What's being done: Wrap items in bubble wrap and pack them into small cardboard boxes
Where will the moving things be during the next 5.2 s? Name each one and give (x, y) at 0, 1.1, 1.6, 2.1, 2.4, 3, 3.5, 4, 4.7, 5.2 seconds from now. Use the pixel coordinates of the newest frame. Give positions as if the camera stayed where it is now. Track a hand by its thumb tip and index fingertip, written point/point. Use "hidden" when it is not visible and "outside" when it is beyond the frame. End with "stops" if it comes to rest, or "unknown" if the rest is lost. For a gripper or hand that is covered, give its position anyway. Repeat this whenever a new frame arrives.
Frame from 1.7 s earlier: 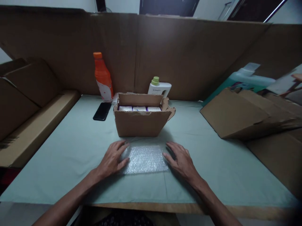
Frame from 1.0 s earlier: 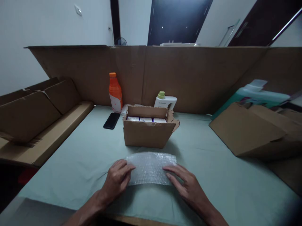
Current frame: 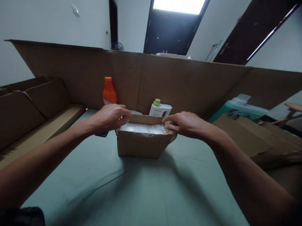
small cardboard box with white and purple cartons: (143, 138) (115, 155) (113, 147) (78, 114) (64, 101) (63, 99) (63, 99) (62, 103) stops
folded bubble wrap sheet: (143, 129) (44, 90) (44, 90) (44, 90) (44, 90) (44, 90) (44, 90) (44, 90) hidden hidden
left hand: (125, 121)/(129, 120) (92, 178)/(83, 155) (90, 177)/(80, 143) unknown
right hand: (169, 125)/(165, 126) (138, 158)/(139, 146) (126, 156)/(130, 147) (108, 151)/(111, 140) (111, 156)/(111, 146) (109, 155)/(107, 152) (110, 156)/(107, 154) (111, 157)/(107, 155) outside/(132, 223) (260, 146)/(262, 141)

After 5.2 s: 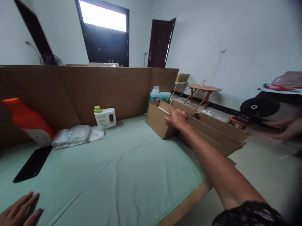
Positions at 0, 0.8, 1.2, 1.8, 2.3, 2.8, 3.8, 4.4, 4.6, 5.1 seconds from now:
small cardboard box with a white package: (161, 120) (101, 196) (96, 180) (82, 155) (81, 157) (87, 155) (73, 157) (77, 142) stops
bubble wrap strip: (79, 134) (79, 134) (79, 134) (79, 134) (79, 134) (79, 134) (79, 134) (130, 157) (128, 162) (130, 188)
right hand: (166, 117)/(167, 113) (150, 192)/(145, 166) unknown

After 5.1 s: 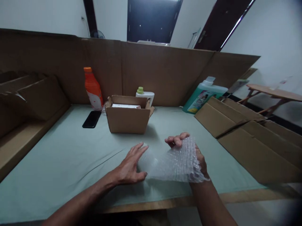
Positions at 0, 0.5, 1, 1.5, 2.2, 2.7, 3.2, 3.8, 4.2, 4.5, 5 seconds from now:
bubble wrap strip: (178, 163) (179, 173) (147, 157) (135, 156) (131, 155) (134, 159) (122, 191) (121, 176) (123, 167) (122, 166) (118, 162)
left hand: (143, 170)/(147, 146) (139, 161)/(137, 156) (108, 151)/(107, 140) (111, 133)/(107, 120) (112, 163)/(117, 155) (101, 157)/(100, 154) (111, 150)/(117, 136) (102, 219)/(114, 204) (111, 187)/(113, 168) (115, 198)/(121, 179) (116, 190)/(119, 175)
right hand: (189, 142)/(176, 137) (205, 152)/(195, 151) (172, 147)/(175, 151) (146, 132)/(145, 124) (145, 166)/(141, 158) (159, 154)/(159, 154) (146, 213)/(139, 195) (131, 205)/(124, 203) (134, 201)/(129, 187) (133, 188)/(126, 186) (131, 183)/(123, 179)

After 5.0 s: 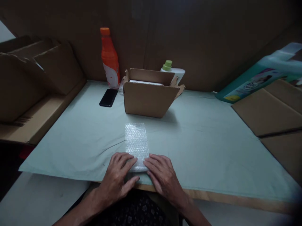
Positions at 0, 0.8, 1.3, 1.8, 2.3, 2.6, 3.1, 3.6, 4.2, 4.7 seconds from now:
small cardboard box with a white package: (150, 94) (150, 94) (150, 94) (150, 94) (154, 94) (153, 93) (152, 92) (150, 96) (120, 122) (67, 106)
bubble wrap strip: (137, 147) (138, 155) (140, 151) (150, 155) (181, 82) (171, 87) stops
left hand: (135, 172)/(138, 160) (131, 165)/(134, 154) (130, 155)/(120, 139) (143, 155)/(140, 136) (135, 90)/(140, 86) (135, 89)/(140, 87) (135, 90)/(140, 82) (133, 102)/(125, 90) (102, 135)/(98, 126) (47, 130)/(40, 123)
right hand: (150, 169)/(142, 164) (148, 165)/(143, 157) (144, 154)/(140, 147) (160, 158)/(157, 158) (188, 74)/(187, 77) (170, 84)/(170, 85) (166, 83)/(169, 85) (166, 105)/(168, 98) (145, 132)/(143, 123) (90, 109)/(92, 102)

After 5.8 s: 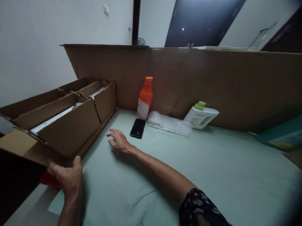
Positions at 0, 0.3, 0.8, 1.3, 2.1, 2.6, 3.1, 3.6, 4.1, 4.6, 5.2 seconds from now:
small cardboard box with a red snack bag: outside outside outside outside (247, 200) (221, 155) (214, 145) (210, 148) (209, 144) (211, 148) (211, 148)
bubble wrap strip: (155, 118) (155, 118) (155, 118) (155, 118) (155, 118) (155, 118) (155, 118) (157, 120) (157, 163) (195, 217) (214, 210)
left hand: (83, 155)/(51, 157) (130, 158)/(124, 146) (162, 166)/(158, 155) (163, 166)/(159, 155) outside/(184, 190) (186, 166)/(180, 147) (179, 159)/(178, 140) (157, 122)/(160, 120) (154, 163)/(148, 160) (199, 208)/(190, 187) (169, 188)/(169, 176)
right hand: (110, 141)/(106, 136) (151, 153)/(146, 151) outside unknown

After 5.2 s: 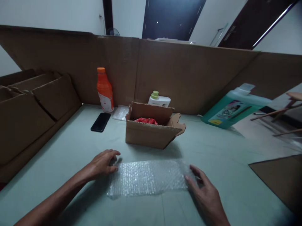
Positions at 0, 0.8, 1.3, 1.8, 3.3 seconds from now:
small cardboard box with a red snack bag: (151, 127) (135, 128) (133, 129) (135, 130) (140, 125)
bubble wrap strip: (150, 176) (143, 176) (147, 177) (141, 177) (141, 177)
left hand: (114, 167)/(119, 157) (116, 143)/(114, 135) (118, 187)/(126, 177) (116, 143)/(112, 129) (121, 138)/(120, 126)
right hand: (189, 174)/(190, 169) (150, 146)/(151, 141) (144, 188)/(140, 176) (154, 152)/(155, 141) (154, 142)/(154, 135)

